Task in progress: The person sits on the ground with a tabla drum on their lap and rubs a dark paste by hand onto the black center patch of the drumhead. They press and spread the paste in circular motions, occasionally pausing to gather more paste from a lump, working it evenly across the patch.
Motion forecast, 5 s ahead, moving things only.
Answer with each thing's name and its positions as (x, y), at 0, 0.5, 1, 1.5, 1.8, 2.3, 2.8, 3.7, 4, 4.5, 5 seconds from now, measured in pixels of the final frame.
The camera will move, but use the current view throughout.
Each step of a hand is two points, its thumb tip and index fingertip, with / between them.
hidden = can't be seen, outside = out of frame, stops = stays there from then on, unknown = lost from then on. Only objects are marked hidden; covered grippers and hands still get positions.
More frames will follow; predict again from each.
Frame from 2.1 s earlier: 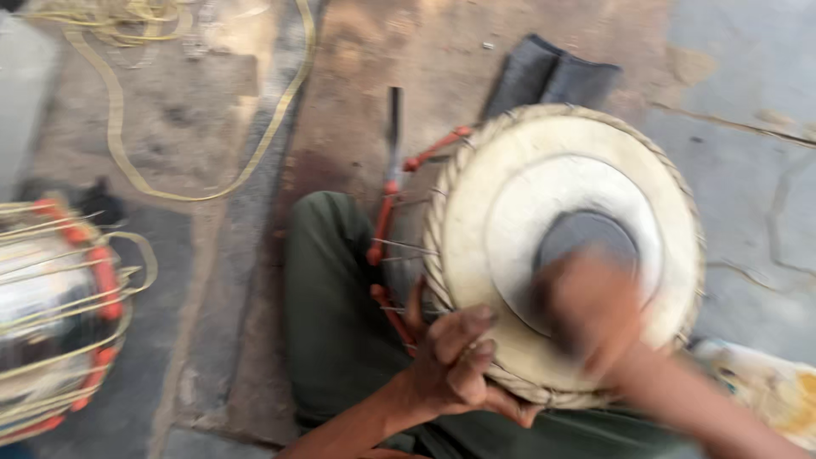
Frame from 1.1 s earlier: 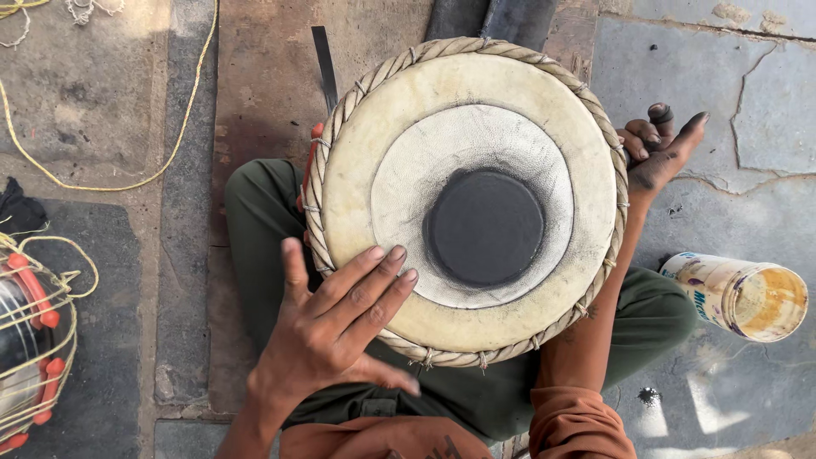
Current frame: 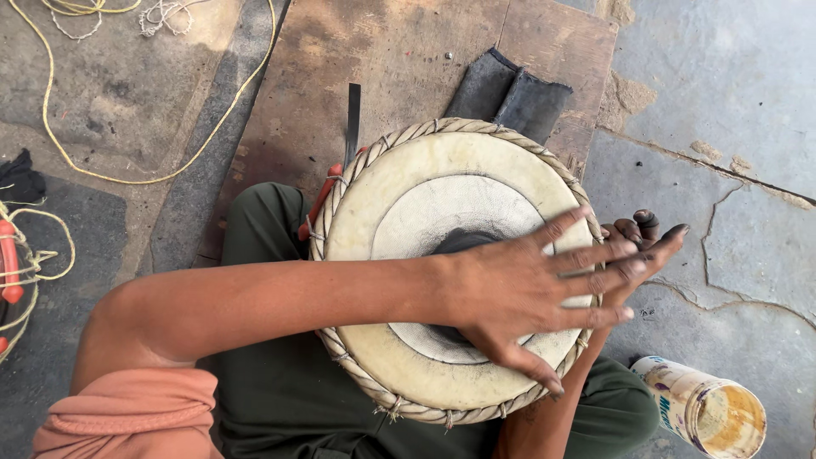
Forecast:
tabla drum with cream head and black center patch: (456, 270) (471, 261) (481, 257) (477, 253) (464, 266) (485, 266) (475, 263) (472, 250) (464, 254) (479, 236) (463, 255)
smooth black polishing stone: hidden hidden hidden hidden (654, 295) (528, 278) (678, 188) (584, 267) (530, 278) (480, 284) (677, 194)
left hand: (549, 386)/(622, 312) outside (529, 456)/(622, 422) (532, 399)/(616, 321) (434, 425)/(454, 366) (467, 400)/(423, 330) (438, 392)/(414, 329) (392, 382)/(390, 300) (456, 399)/(421, 332) (477, 366)/(405, 322) (437, 379)/(392, 323)
right hand: (693, 229)/(645, 219) (689, 217)/(636, 211) (687, 209)/(642, 210) (705, 222)/(665, 214) (760, 250)/(722, 243) (558, 216)/(539, 208) (708, 160)/(699, 158) (672, 213)/(625, 203) (541, 251)/(536, 220) (522, 206)/(520, 201) (714, 178)/(697, 177)

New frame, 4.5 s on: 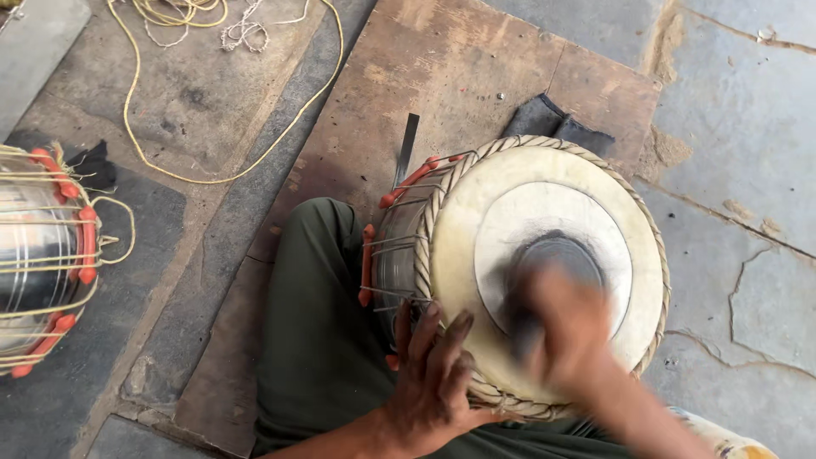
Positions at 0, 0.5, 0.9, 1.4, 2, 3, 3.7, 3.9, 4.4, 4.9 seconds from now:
tabla drum with cream head and black center patch: (529, 275) (509, 291) (515, 287) (510, 288) (540, 294) (514, 290) (509, 284) stops
smooth black polishing stone: (523, 321) (718, 255) (680, 324) (634, 324) (544, 342) (478, 373) (507, 325) (514, 313) (536, 275) hidden
left hand: (513, 401)/(457, 351) (470, 408)/(438, 350) (424, 388)/(427, 334) (424, 391)/(428, 320) (490, 394)/(486, 393) (503, 388)/(474, 327) (544, 247)/(525, 226) (574, 212)/(542, 198) (613, 218)/(563, 231) (654, 225)/(640, 210)
right hand: (572, 251)/(569, 246) (757, 245)/(739, 242) outside/(775, 330) (739, 290)/(662, 283) (631, 260)/(627, 255) (636, 358)/(601, 295) (656, 255)/(683, 228) (657, 248)/(670, 226) (668, 237)/(659, 227) (669, 241)/(658, 243)

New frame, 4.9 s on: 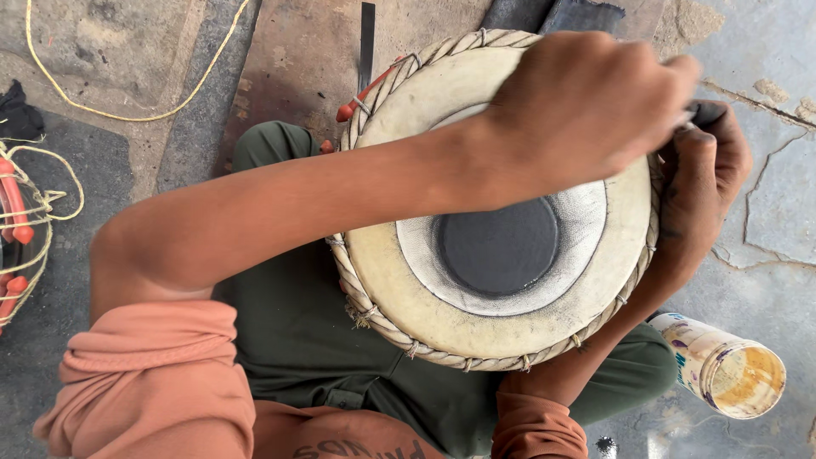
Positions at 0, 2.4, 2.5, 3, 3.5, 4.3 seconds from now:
tabla drum with cream head and black center patch: (492, 201) hidden hidden hidden (491, 248) (461, 230)
smooth black polishing stone: hidden hidden hidden hidden (277, 101) (318, 387)
right hand: (686, 128)/(673, 132) (496, 452)/(505, 426) (507, 444)/(517, 425) (724, 351)/(751, 255) (683, 225)/(659, 169) (706, 252)/(656, 200)

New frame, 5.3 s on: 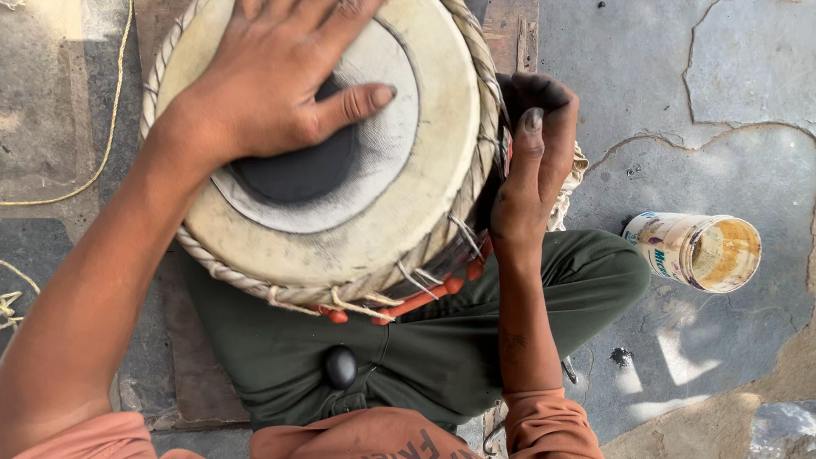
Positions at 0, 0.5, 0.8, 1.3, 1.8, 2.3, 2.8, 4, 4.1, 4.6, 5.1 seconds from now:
tabla drum with cream head and black center patch: (326, 153) (398, 166) (413, 163) (412, 162) (400, 172) (418, 165) (431, 163) (428, 155) (429, 156) (430, 160) (426, 166)
smooth black polishing stone: (339, 367) (339, 367) (339, 367) (339, 367) (339, 367) (337, 362) (354, 387) (312, 93) (327, 127) hidden hidden
left hand: (389, 95)/outside (444, 260)/(494, 176) (403, 291)/(446, 191) (433, 312)/(477, 186) (463, 229)/(452, 81) (380, 435)/(375, 428) (377, 402)/(365, 377) (259, 23)/(289, 62) (293, 28)/(314, 86) (401, 152)/(379, 169) (481, 266)/(463, 273)
right hand: (542, 123)/(528, 96) (576, 127)/(548, 98) (608, 114)/(561, 91) (607, 117)/(561, 96) (636, 101)/(574, 77) (621, 62)/(616, 44) (631, 67)/(624, 77) (609, 61)/(605, 47) (606, 60)/(601, 46) (604, 57)/(594, 47) (589, 55)/(577, 52)

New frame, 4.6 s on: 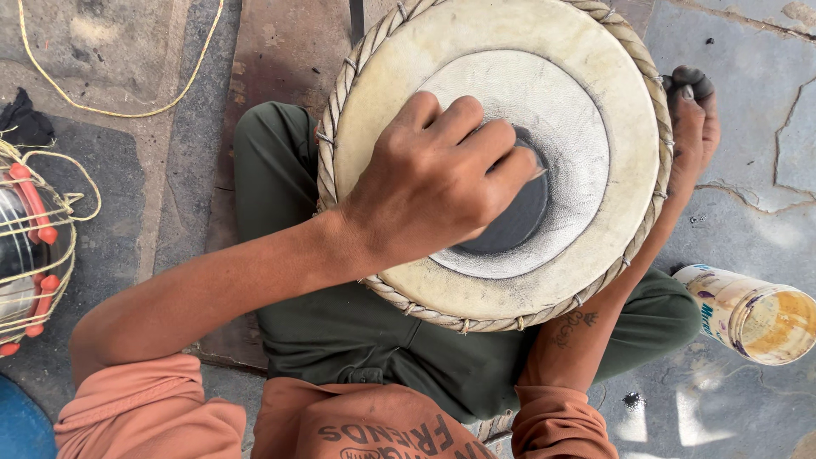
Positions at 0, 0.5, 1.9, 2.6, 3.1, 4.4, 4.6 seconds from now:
left hand: (513, 146)/(487, 158) (559, 278)/(538, 281) (614, 112)/(578, 108) (577, 331)/(543, 306) (544, 108)/(499, 102) (480, 251)/(440, 221) unknown
right hand: (710, 97)/(702, 85) (698, 92)/(684, 86) (669, 92)/(651, 95) (671, 100)/(653, 100) (709, 121)/(674, 135) (705, 125)/(664, 123) (704, 109)/(678, 123)

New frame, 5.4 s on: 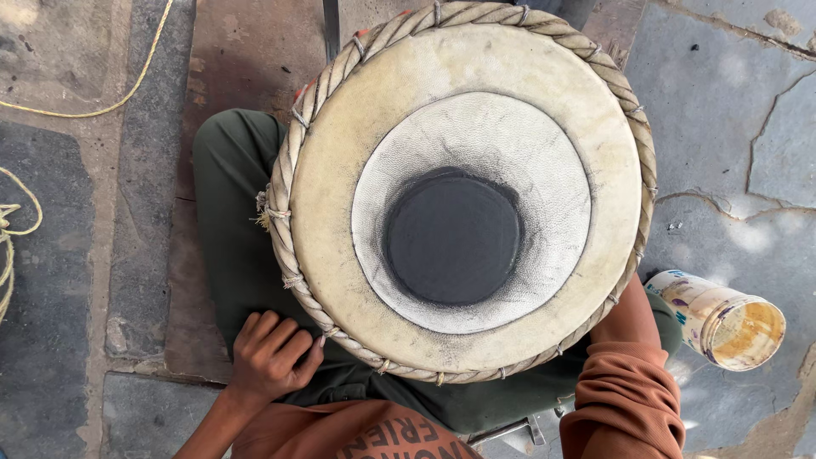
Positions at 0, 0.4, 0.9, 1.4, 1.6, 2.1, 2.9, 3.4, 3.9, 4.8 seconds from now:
tabla drum with cream head and black center patch: (462, 194) (465, 194) (457, 188) (424, 187) (410, 186) (407, 199) (413, 201) (408, 211) (407, 196) (397, 206)
left hand: (318, 334)/(299, 346) (320, 333)/(301, 343) (295, 309)/(279, 313) (283, 287)/(232, 228) (274, 285)/(229, 228) (269, 285)/(226, 224) (273, 289)/(249, 231) (270, 294)/(245, 226) (267, 285)/(245, 222) (261, 292)/(239, 236)
right hand: (549, 134)/(548, 135) (539, 150)/(543, 141) (556, 146)/(565, 130) (597, 95)/(649, 68) (590, 61)/(605, 6) (560, 33)/(556, 17) (565, 29)/outside (516, 58)/(546, 43) (562, 53)/(588, 33) (550, 57)/(567, 12)

